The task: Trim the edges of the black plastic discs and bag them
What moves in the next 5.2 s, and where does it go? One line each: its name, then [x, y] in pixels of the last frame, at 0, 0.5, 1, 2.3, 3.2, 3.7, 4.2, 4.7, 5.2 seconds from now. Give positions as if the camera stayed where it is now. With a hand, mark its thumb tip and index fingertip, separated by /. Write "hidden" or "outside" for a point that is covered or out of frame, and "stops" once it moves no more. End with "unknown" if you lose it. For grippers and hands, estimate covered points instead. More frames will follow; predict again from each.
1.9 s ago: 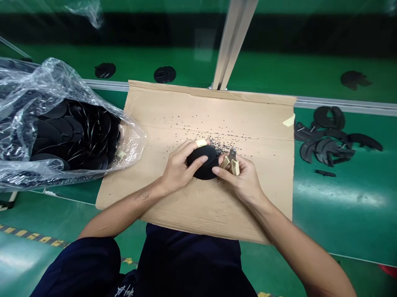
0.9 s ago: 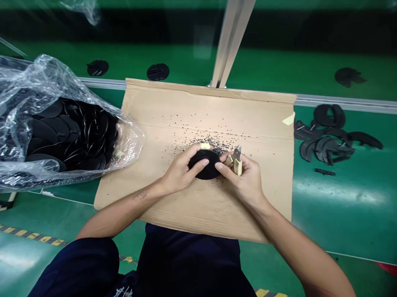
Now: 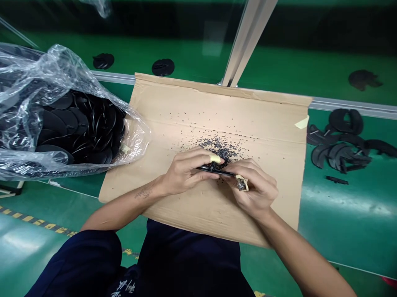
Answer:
yellow-handled cutters: [241, 183] [242, 182] [239, 167] [235, 166] [261, 162] [241, 164] [240, 167] [239, 168] [246, 163]
black plastic disc assembly: [215, 170] [214, 170] [208, 167] [211, 165] [213, 161] [217, 165] [217, 169] [217, 171] [214, 162]
left hand: [221, 177]/[226, 162] [221, 177]/[226, 164] [218, 171]/[224, 158] [218, 167]/[225, 156] [202, 159]/[214, 153] [204, 159]/[221, 156] [203, 161]/[222, 160] [206, 163]/[223, 162] [211, 167]/[223, 159]
right hand: [226, 172]/[223, 172] [222, 173]/[223, 172] [232, 162]/[228, 157] [237, 160]/[230, 154] [237, 165]/[246, 137] [238, 164]/[236, 149] [240, 164]/[237, 154] stops

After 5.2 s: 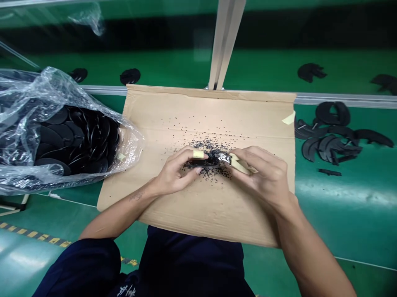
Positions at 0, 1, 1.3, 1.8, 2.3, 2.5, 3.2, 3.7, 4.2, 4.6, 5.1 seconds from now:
yellow-handled cutters: [233, 161] [242, 152] [305, 87] [300, 95] [293, 110] [218, 145] [233, 149] [235, 156] [237, 155] [234, 156] [237, 157]
black plastic disc assembly: [203, 163] [186, 78] [168, 75] stops
black plastic disc: hidden hidden hidden hidden [85, 117] [157, 118] [198, 125] [204, 151] [203, 162] [201, 158] [202, 163]
black crescent-shaped plastic piece: [310, 71] [310, 71] [310, 71] [286, 95] [258, 124] [201, 156] [202, 154] [208, 167] [209, 174] [207, 171] [207, 171]
left hand: [200, 167]/[210, 158] [195, 75]/[194, 75] [174, 123]/[174, 122] [79, 147]/[83, 152] [68, 115]/[77, 124] [150, 121]/[153, 127] [190, 128]/[191, 130] [201, 151]/[201, 133] [206, 160]/[201, 147] [206, 155]/[200, 141] [207, 160]/[203, 145]
right hand: [229, 162]/[224, 153] [239, 155]/[238, 145] [307, 95]/[297, 91] unknown

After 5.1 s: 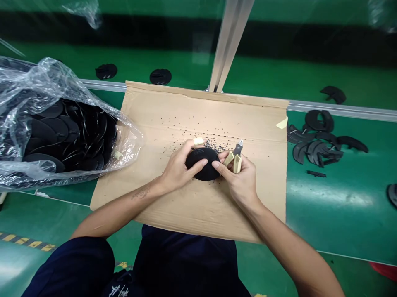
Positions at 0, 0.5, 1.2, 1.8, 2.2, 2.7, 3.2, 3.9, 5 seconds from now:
yellow-handled cutters: [236, 158] [237, 157] [231, 162] [229, 175] [228, 176] [230, 173] [225, 166] [228, 167] [237, 171]
black crescent-shaped plastic piece: [205, 171] [207, 171] [207, 171] [207, 167] [206, 170] [204, 168] [202, 166] [200, 166] [208, 163]
left hand: [206, 159]/[203, 145] [208, 163]/[210, 151] [208, 165]/[213, 153] [210, 169]/[213, 158] [210, 172]/[214, 162] [211, 174]/[215, 156] [207, 168]/[211, 157] [208, 170]/[210, 158] [195, 158]/[206, 154]
right hand: [211, 162]/[219, 156] [212, 163]/[221, 158] [210, 162]/[218, 161] [214, 169]/[212, 168] [212, 170]/[210, 169] [211, 168]/[213, 166] [221, 163]/[214, 156] [224, 160]/[219, 162] [222, 164]/[219, 161]

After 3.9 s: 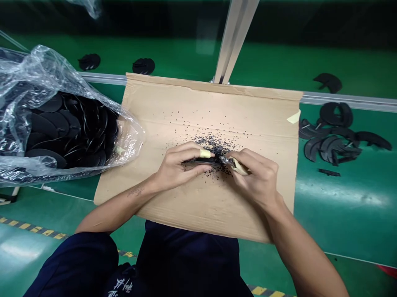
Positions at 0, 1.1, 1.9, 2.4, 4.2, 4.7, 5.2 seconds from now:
yellow-handled cutters: [234, 165] [244, 170] [234, 164] [233, 167] hidden hidden [249, 144]
black plastic disc: [202, 162] [212, 157] [215, 165] [215, 167] [167, 65] stops
black crescent-shaped plastic piece: [204, 163] [213, 160] [216, 168] [216, 169] [167, 66] stops
black crescent-shaped plastic piece: [329, 82] [329, 82] [329, 82] [329, 82] hidden hidden [221, 184]
left hand: [213, 168]/[215, 156] [199, 155]/[210, 151] [203, 162]/[218, 156] [205, 165]/[219, 158] [122, 217]/[139, 203] [98, 122]/[100, 124] [140, 145]/[154, 132]
right hand: [230, 157]/[224, 160] [228, 162]/[224, 159] [236, 155]/[227, 151] [234, 158]/[227, 159] unknown

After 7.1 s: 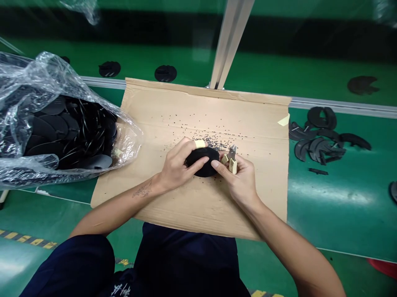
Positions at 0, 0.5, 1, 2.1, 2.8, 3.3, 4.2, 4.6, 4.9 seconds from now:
yellow-handled cutters: [231, 160] [231, 170] [229, 171] [224, 164] [223, 160] [223, 169] [233, 150] [229, 159] [226, 161]
black plastic disc: [203, 161] [202, 159] [201, 162] [201, 163] [201, 162] [205, 158] [203, 153] [204, 159] [203, 161]
black crescent-shaped plastic piece: [205, 167] [205, 161] [204, 164] [202, 164] [202, 164] [206, 160] [204, 154] [205, 162] [204, 163]
left hand: [208, 155]/[206, 146] [210, 163]/[213, 150] [209, 168]/[212, 154] [210, 169]/[213, 156] [211, 166]/[215, 155] [205, 161]/[208, 155] [204, 157]/[205, 147] [203, 157]/[209, 151] [202, 160]/[210, 153]
right hand: [211, 160]/[214, 159] [213, 162]/[210, 159] [212, 164]/[210, 162] [222, 156]/[216, 152] [224, 155]/[216, 149] [220, 160]/[213, 160] [226, 155]/[225, 136] [225, 159]/[221, 149] [224, 159]/[221, 148]

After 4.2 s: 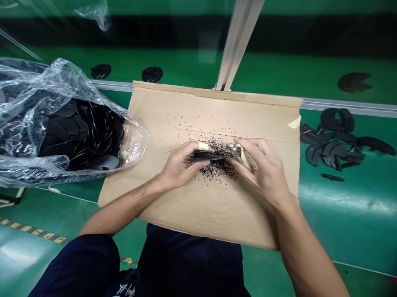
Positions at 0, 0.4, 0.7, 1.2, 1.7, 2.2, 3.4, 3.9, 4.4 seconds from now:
yellow-handled cutters: [239, 153] [235, 163] [232, 165] [230, 167] [228, 162] [239, 152] hidden hidden [378, 80]
black plastic disc: [208, 156] [209, 163] [208, 165] [207, 167] [208, 164] [201, 99] [181, 71] stops
black crescent-shaped plastic piece: [209, 158] [210, 165] [209, 167] [208, 168] [210, 166] [203, 102] [181, 73] stops
black crescent-shaped plastic piece: [353, 82] [353, 82] [353, 82] [353, 82] [353, 82] [353, 82] [353, 82] [325, 79] [302, 77]
left hand: [210, 161]/[210, 150] [208, 161]/[215, 154] [208, 163]/[215, 157] [210, 168]/[215, 159] [215, 169]/[220, 157] [194, 85]/[203, 93] [145, 195]/[157, 191] [96, 145]/[98, 149] [87, 105]/[96, 113]
right hand: [232, 158]/[231, 140] [231, 163]/[227, 152] [230, 163]/[227, 152] [228, 164]/[226, 156] [230, 160]/[227, 151] [234, 153]/[237, 142] unknown

